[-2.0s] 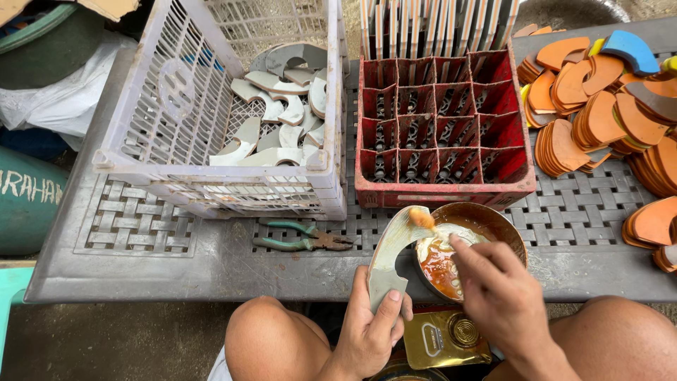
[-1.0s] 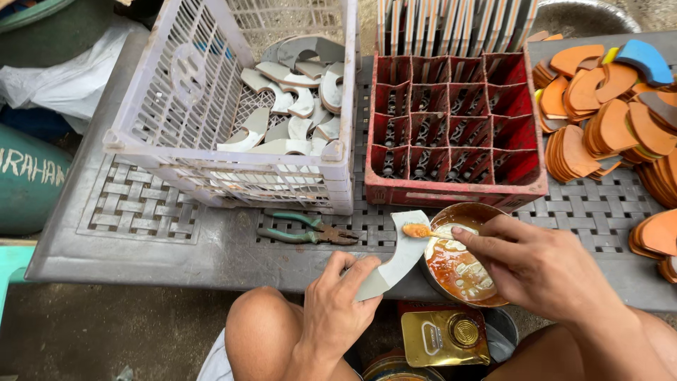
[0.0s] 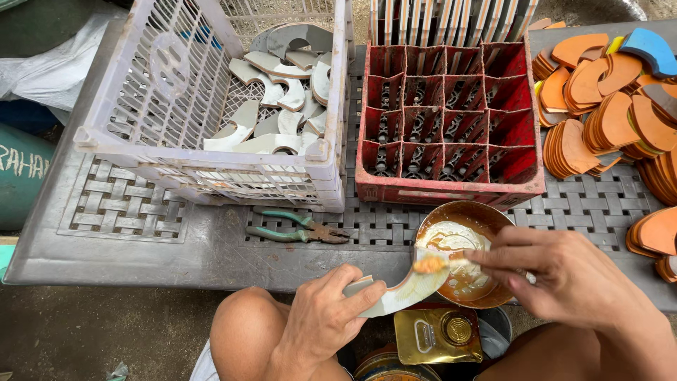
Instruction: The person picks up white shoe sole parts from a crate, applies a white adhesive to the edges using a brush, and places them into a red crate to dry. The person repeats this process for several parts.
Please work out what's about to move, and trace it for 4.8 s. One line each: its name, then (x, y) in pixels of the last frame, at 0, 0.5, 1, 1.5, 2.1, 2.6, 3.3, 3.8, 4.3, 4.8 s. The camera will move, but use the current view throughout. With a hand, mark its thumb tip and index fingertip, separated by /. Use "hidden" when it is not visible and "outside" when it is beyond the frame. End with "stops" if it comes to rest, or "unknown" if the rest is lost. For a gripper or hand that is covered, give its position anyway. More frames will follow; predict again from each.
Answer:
glue toothbrush: (468, 261) (474, 260) (437, 279) (425, 284) (413, 276) (424, 289) (444, 278) (416, 283) (456, 233) (457, 274)
curved white sole piece: (410, 290) (408, 284) (395, 273) (386, 261) (387, 257) (389, 260) (381, 257) (385, 254) (390, 261) (395, 284)
left hand: (367, 308)/(380, 283) (367, 302)/(376, 278) (362, 297)/(365, 272) (359, 293)/(357, 262) (359, 294)/(356, 256) (360, 294)/(357, 259) (358, 287)/(351, 257) (359, 285)/(351, 258) (357, 293)/(357, 266) (358, 302)/(364, 278)
right hand: (513, 279)/(473, 253) (514, 276)/(477, 248) (479, 299)/(443, 267) (458, 307)/(428, 278) (452, 306)/(420, 271) (454, 308)/(422, 282) (475, 301)/(441, 272) (449, 297)/(427, 271) (481, 267)/(460, 239) (497, 283)/(461, 258)

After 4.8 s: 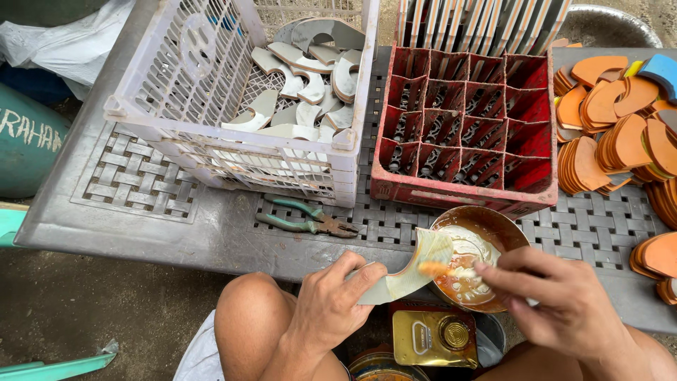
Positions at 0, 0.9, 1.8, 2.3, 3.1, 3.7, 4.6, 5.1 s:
glue toothbrush: (472, 273) (536, 205) (664, 183) (628, 191) (610, 195) (603, 198) (594, 196) (582, 202)
curved white sole piece: (410, 277) (417, 286) (447, 16) (406, 36) (403, 43) (408, 45) (404, 51) (400, 50)
left hand: (371, 292)/(381, 268) (366, 300)/(373, 280) (427, 24)/outside (397, 32)/outside (393, 39)/(397, 12) (398, 55)/(408, 19) (392, 51)/(399, 23) (396, 41)/(400, 14)
right hand: (512, 285)/(478, 257) (559, 242)/(548, 215) (659, 217)/(673, 196) (631, 222)/(639, 201) (613, 223)/(623, 201) (607, 226)/(615, 205) (599, 225)/(607, 203) (591, 228)/(596, 208)

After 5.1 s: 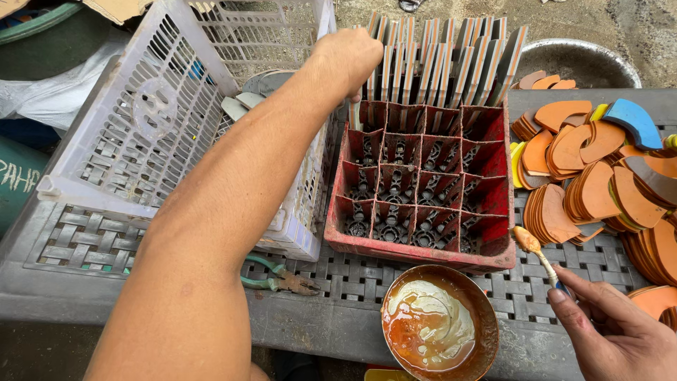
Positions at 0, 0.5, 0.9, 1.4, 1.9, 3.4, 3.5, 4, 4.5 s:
glue toothbrush: (547, 267) (544, 267) (552, 273) (546, 265) (470, 326) (437, 378) (472, 364) (459, 329) (409, 310)
curved white sole piece: hidden hidden (257, 197) (244, 183) (181, 359) outside outside (356, 318) (351, 319)
left hand: (351, 99)/(353, 73) (357, 71)/(357, 51) (237, 200)/(218, 183) (203, 188)/(197, 169) (162, 370)/(161, 352) outside outside (348, 358)/(358, 346) (353, 360)/(359, 347)
right hand: (556, 297)/(561, 274) (557, 301)/(562, 278) (558, 292)/(558, 272) (557, 296)/(559, 278) (483, 342)/(480, 319) outside outside (478, 352)/(480, 321) (425, 347)/(410, 315)

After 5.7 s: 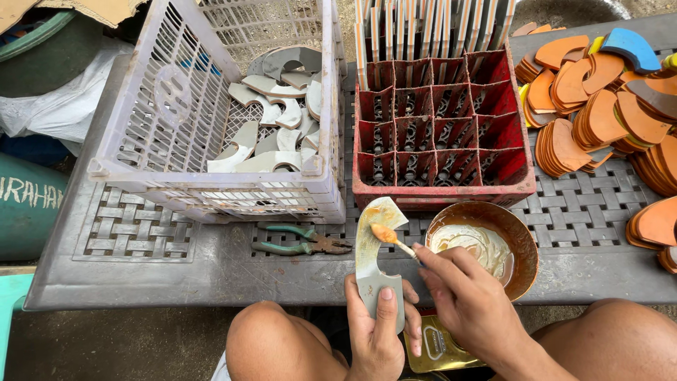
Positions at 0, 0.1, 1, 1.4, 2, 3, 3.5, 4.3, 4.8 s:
glue toothbrush: (413, 253) (437, 233) (443, 247) (443, 266) (437, 280) (411, 265) (445, 222) (437, 283) (464, 270)
curved white sole piece: (369, 252) (367, 253) (388, 263) (393, 270) (394, 262) (373, 260) (376, 260) (403, 268) (408, 278)
left hand: (385, 288)/(387, 281) (385, 288)/(387, 283) (397, 296)/(393, 286) (402, 301)/(402, 286) (400, 298)/(399, 285) (389, 291)/(384, 278) (391, 297)/(387, 280) (377, 297)/(377, 267) (371, 305)/(379, 277)
right hand: (434, 274)/(427, 241) (443, 263)/(438, 234) (464, 274)/(448, 244) (477, 293)/(439, 262) (485, 302)/(448, 274) (434, 292)/(414, 260) (464, 253)/(454, 221) (476, 291)/(443, 265) (498, 285)/(468, 259)

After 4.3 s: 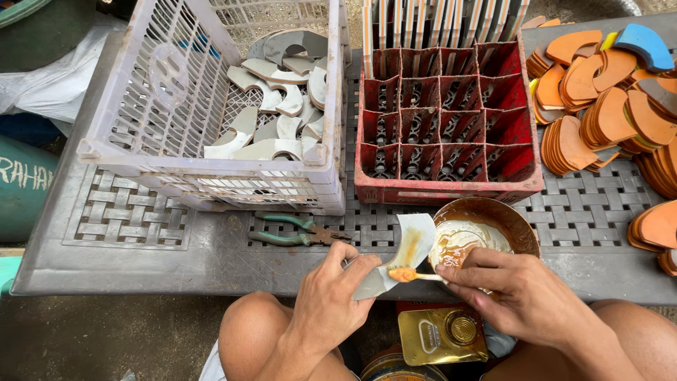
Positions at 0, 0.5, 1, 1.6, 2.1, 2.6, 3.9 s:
glue toothbrush: (437, 277) (464, 265) (481, 246) (482, 240) (459, 257) (446, 249) (414, 280)
curved white sole piece: (403, 261) (407, 271) (418, 286) (414, 283) (403, 271) (395, 263) (388, 256)
left hand: (375, 290)/(376, 260) (369, 298)/(378, 270) (364, 308)/(385, 281) (362, 307)/(382, 279) (361, 296)/(373, 270) (359, 291)/(368, 261) (350, 285)/(354, 251)
right hand: (476, 286)/(443, 259) (498, 281)/(469, 254) (522, 275)/(490, 246) (514, 271)/(492, 245) (488, 281)/(469, 256) (464, 274)/(452, 249) (440, 297)/(417, 272)

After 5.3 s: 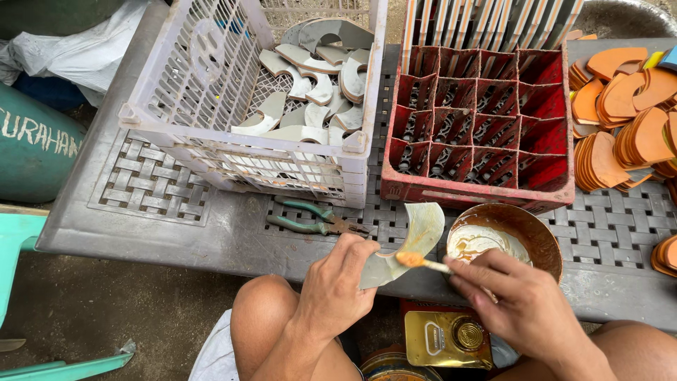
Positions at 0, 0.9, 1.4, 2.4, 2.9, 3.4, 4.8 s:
glue toothbrush: (444, 268) (569, 207) (634, 204) (592, 218) (571, 222) (566, 225) (560, 225)
curved white sole piece: (414, 250) (422, 274) (450, 53) (421, 27) (425, 35) (427, 40) (410, 17)
left hand: (374, 273)/(373, 244) (383, 291)/(377, 252) (426, 88)/outside outside (430, 21)/outside (430, 39)/(414, 12) (395, 21)/outside
right hand: (472, 282)/(459, 256) (570, 233)/(576, 207) (636, 228)/(644, 202) (599, 237)/(596, 209) (582, 244)/(578, 216) (576, 245)/(570, 218) (570, 244)/(563, 221)

